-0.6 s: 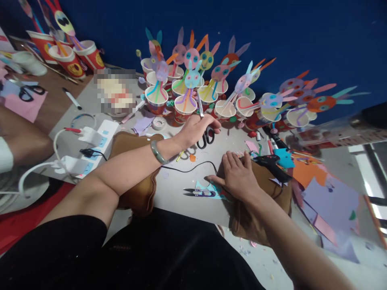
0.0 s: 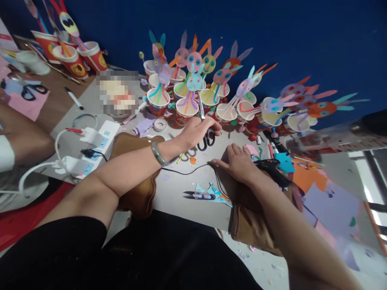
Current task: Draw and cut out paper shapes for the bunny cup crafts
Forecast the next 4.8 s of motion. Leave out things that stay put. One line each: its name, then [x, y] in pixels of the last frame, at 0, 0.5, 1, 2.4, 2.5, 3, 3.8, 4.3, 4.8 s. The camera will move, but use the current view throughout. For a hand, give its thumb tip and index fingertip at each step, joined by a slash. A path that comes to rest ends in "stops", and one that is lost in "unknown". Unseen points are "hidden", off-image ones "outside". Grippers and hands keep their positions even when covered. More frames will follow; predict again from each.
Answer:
black-handled scissors: [204, 124] [203, 124] [201, 123] [201, 122] [201, 122] [202, 125] [246, 165] [279, 194] [287, 212]
left hand: [213, 119]/[220, 130] [211, 119]/[219, 129] [210, 116]/[218, 127] [211, 115]/[218, 126] [211, 115]/[218, 127] [211, 119]/[216, 129] [269, 162]/[276, 177] [198, 169]/[202, 169] [186, 191]/[206, 189]
right hand: [211, 159]/[223, 148] [202, 146]/[215, 131] [204, 156]/[215, 149] [209, 180]/[226, 168] [210, 174]/[225, 160] [213, 178]/[223, 169] [234, 185]/[240, 183] [265, 207]/[266, 209] [271, 217]/[271, 217]

